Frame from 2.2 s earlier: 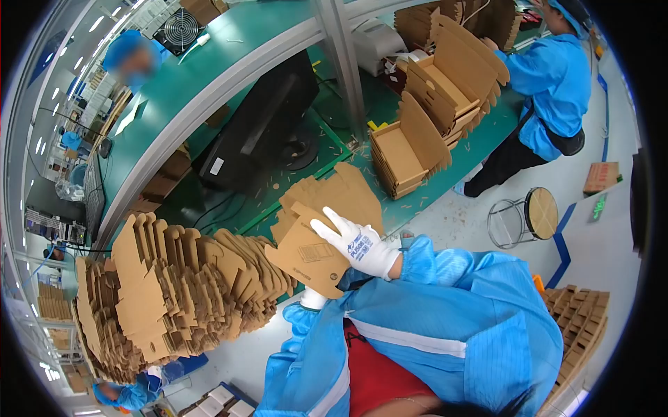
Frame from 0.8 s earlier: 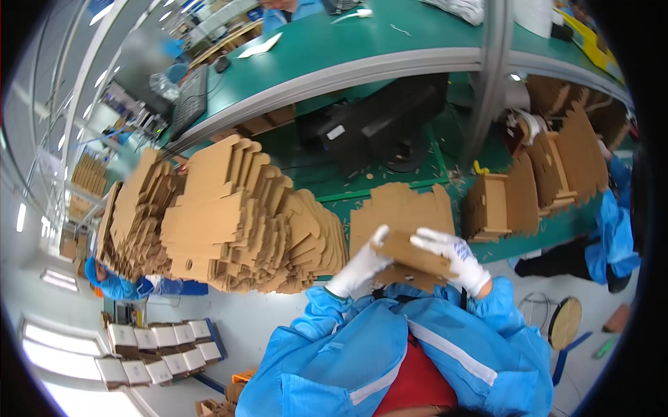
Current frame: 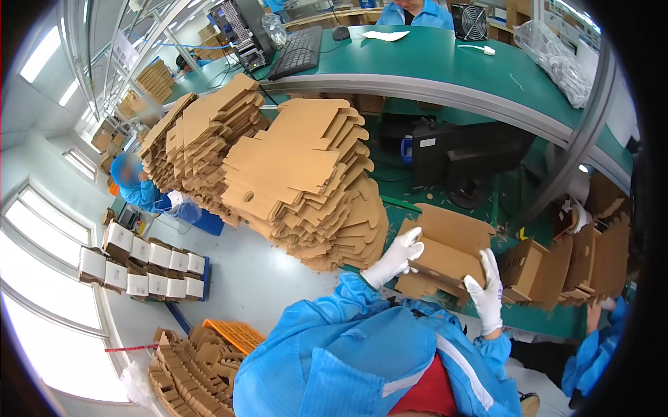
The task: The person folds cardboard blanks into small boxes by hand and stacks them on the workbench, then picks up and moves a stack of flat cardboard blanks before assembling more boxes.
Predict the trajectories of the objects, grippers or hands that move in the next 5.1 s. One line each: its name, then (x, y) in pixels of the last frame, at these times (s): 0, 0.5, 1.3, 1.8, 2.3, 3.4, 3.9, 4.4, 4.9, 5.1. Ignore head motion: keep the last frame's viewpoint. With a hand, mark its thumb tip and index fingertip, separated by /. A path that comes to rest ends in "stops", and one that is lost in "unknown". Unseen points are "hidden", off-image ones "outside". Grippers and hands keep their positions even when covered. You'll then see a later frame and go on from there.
brown cardboard folding box: (447, 253) (451, 263) (560, 259) (540, 271) stops
brown cardboard folding box: (417, 281) (417, 281) (417, 281) (443, 254) (468, 258) (439, 253) (443, 280) (438, 233) (445, 245) (447, 249)
left hand: (423, 244)/(421, 230) (428, 255)/(428, 235) (438, 229)/(439, 220) (413, 253)/(398, 232) (425, 258)/(425, 261) (429, 217)/(429, 201) (434, 263)/(436, 246) (407, 234)/(405, 215) (420, 245)/(416, 223) (417, 248)/(417, 225)
right hand: (469, 279)/(483, 251) (469, 273)/(471, 257) (524, 284)/(536, 269) (455, 289)/(480, 280) (471, 278)/(478, 263) (457, 284)/(461, 255) (462, 286)/(457, 260) (469, 259)/(473, 239) (470, 263)/(475, 230) (467, 269)/(474, 244)

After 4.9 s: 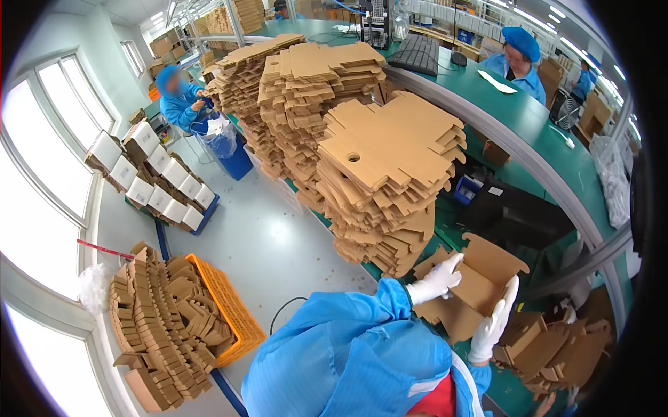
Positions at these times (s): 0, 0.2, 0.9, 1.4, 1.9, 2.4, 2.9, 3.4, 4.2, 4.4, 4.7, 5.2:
brown cardboard folding box: (480, 284) (477, 288) (477, 309) (534, 341) stops
brown cardboard folding box: (444, 311) (444, 311) (444, 311) (444, 311) (486, 286) (481, 286) (497, 292) (482, 293) (469, 301) (475, 283) (480, 304) (482, 285)
left hand: (458, 275)/(460, 254) (458, 276)/(462, 256) (480, 286)/(481, 277) (441, 270)/(445, 252) (450, 272)/(449, 242) (441, 272)/(434, 241) (450, 284)/(458, 281) (484, 276)/(484, 260) (484, 265)/(482, 240) (479, 243)/(479, 244) (476, 283)/(473, 280) (462, 270)/(463, 253)
right hand: (505, 304)/(515, 280) (488, 311)/(501, 293) (468, 337)/(477, 320) (516, 340)/(532, 331) (496, 330)/(516, 324) (496, 330)/(519, 322) (504, 315)/(496, 314) (473, 322)/(497, 297) (485, 296)/(492, 276) (456, 319)/(478, 294) (489, 318)/(498, 294) (491, 308)/(507, 292)

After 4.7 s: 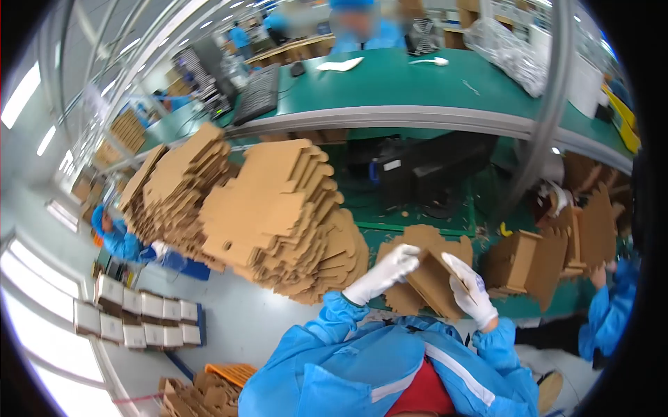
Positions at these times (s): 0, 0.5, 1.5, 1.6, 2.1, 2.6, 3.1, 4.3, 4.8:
brown cardboard folding box: (433, 279) (425, 261) (425, 290) (422, 290) (497, 278) (545, 250) (534, 259) stops
brown cardboard folding box: (423, 242) (423, 242) (423, 242) (423, 242) (423, 242) (423, 242) (423, 242) (428, 251) (425, 265)
left hand: (415, 265)/(416, 259) (396, 261)/(393, 243) (411, 282)/(415, 261) (405, 281)/(408, 260) (480, 245)/(485, 231) (511, 243)/(518, 229) (478, 250)/(482, 222) (384, 261)/(386, 255) (409, 264)/(385, 244)
right hand: (453, 284)/(443, 260) (448, 274)/(456, 249) (442, 292)/(449, 276) (438, 295)/(448, 275) (476, 321)/(482, 300) (525, 274)/(538, 255) (512, 283)/(522, 264) (453, 287)/(460, 266) (424, 286)/(424, 283)

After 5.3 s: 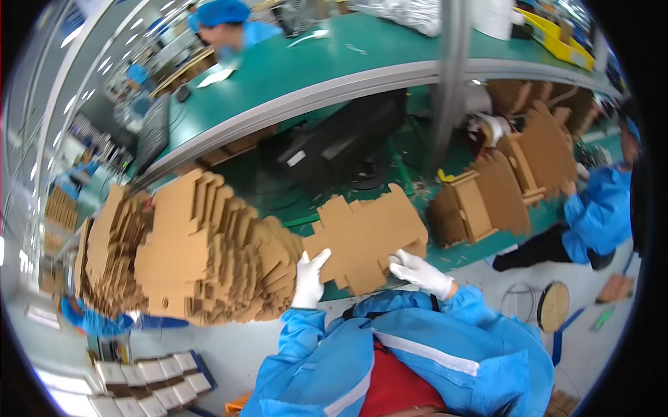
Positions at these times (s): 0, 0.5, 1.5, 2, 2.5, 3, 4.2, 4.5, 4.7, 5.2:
brown cardboard folding box: (363, 238) (378, 247) (380, 255) (370, 233) (371, 225) (387, 240) (427, 249) (427, 241) (501, 201) (468, 205)
left hand: (329, 255)/(327, 247) (362, 247)/(364, 237) (342, 250)/(345, 241) (334, 248)/(325, 227) (335, 235)/(324, 223) (346, 256)/(341, 235) (412, 249)/(421, 235) (415, 226)/(423, 210) (412, 197)/(423, 185) (435, 214)/(430, 205)
right hand: (392, 266)/(388, 260) (394, 266)/(392, 232) (391, 257)/(377, 242) (394, 239)/(387, 221) (394, 238)/(386, 206) (395, 246)/(396, 232) (417, 315)/(420, 274) (426, 302)/(425, 276) (478, 261)/(476, 247) (579, 211)/(576, 192)

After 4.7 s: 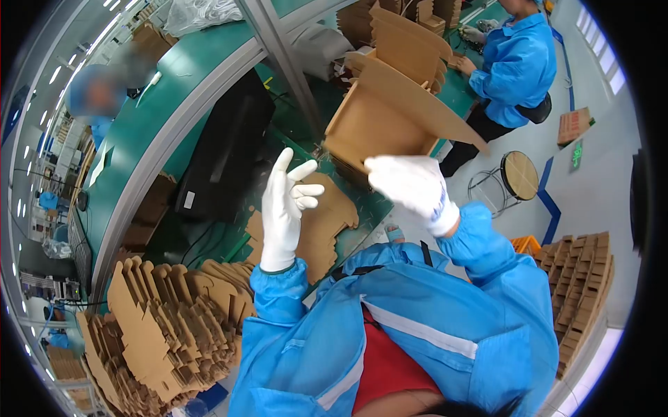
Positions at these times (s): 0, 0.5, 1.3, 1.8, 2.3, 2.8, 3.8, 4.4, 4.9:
brown cardboard folding box: (386, 120) (364, 142) (417, 62) stops
brown cardboard folding box: (318, 221) (318, 221) (318, 221) (318, 221) (288, 228) (286, 218) (300, 259) (313, 239) (280, 231)
stack of nested cardboard boxes: (357, 170) (357, 170) (400, 84) (402, 90) stops
tall stack of nested cardboard boxes: (402, 54) (402, 54) (431, 35) (432, 20) stops
left hand: (279, 175)/(293, 155) (333, 170)/(329, 165) (383, 82)/(383, 87) (276, 240)/(262, 227) (283, 255)/(252, 257) (273, 264)/(266, 253) (258, 255)/(255, 239) (285, 249)/(288, 251) (270, 266)/(248, 250)
right hand: (381, 192)/(365, 181) (474, 79)/(461, 65) (450, 53)/(444, 52) (420, 154)/(413, 149) (320, 209)/(322, 182) (326, 212)/(322, 205) (295, 243)/(282, 232) (314, 224)/(294, 224) (307, 207)/(286, 185)

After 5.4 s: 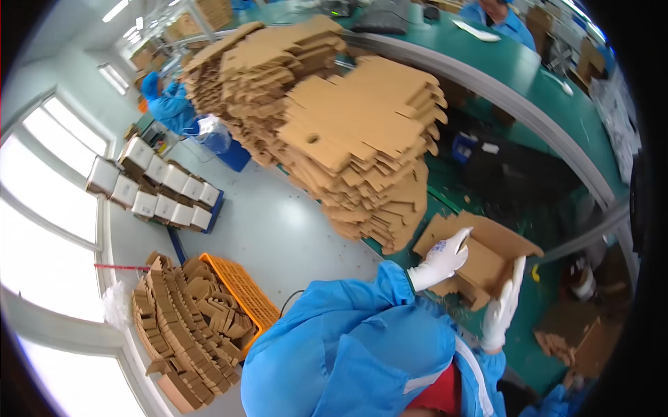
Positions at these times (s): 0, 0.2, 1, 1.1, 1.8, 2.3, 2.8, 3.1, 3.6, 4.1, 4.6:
brown cardboard folding box: (482, 263) (485, 270) (513, 284) (523, 316) stops
brown cardboard folding box: (436, 238) (436, 238) (436, 238) (436, 238) (493, 275) (478, 283) (474, 292) (475, 262) (468, 294) (485, 257) (490, 269)
left hand: (463, 249)/(461, 229) (466, 257)/(472, 238) (469, 257)/(471, 236) (454, 248)/(454, 225) (454, 259)/(460, 254) (481, 271)/(484, 258) (493, 262)/(499, 238) (469, 217)/(473, 214) (456, 279)/(467, 268) (465, 242)/(465, 229) (472, 252)/(471, 235)
right hand: (509, 287)/(520, 261) (512, 286)/(524, 264) (505, 311)/(506, 308) (510, 316)/(513, 312) (511, 300)/(516, 287) (473, 310)/(495, 285) (509, 285)/(501, 265) (466, 299)/(468, 281) (483, 313)/(480, 285) (503, 293)/(515, 278) (524, 296)/(533, 274)

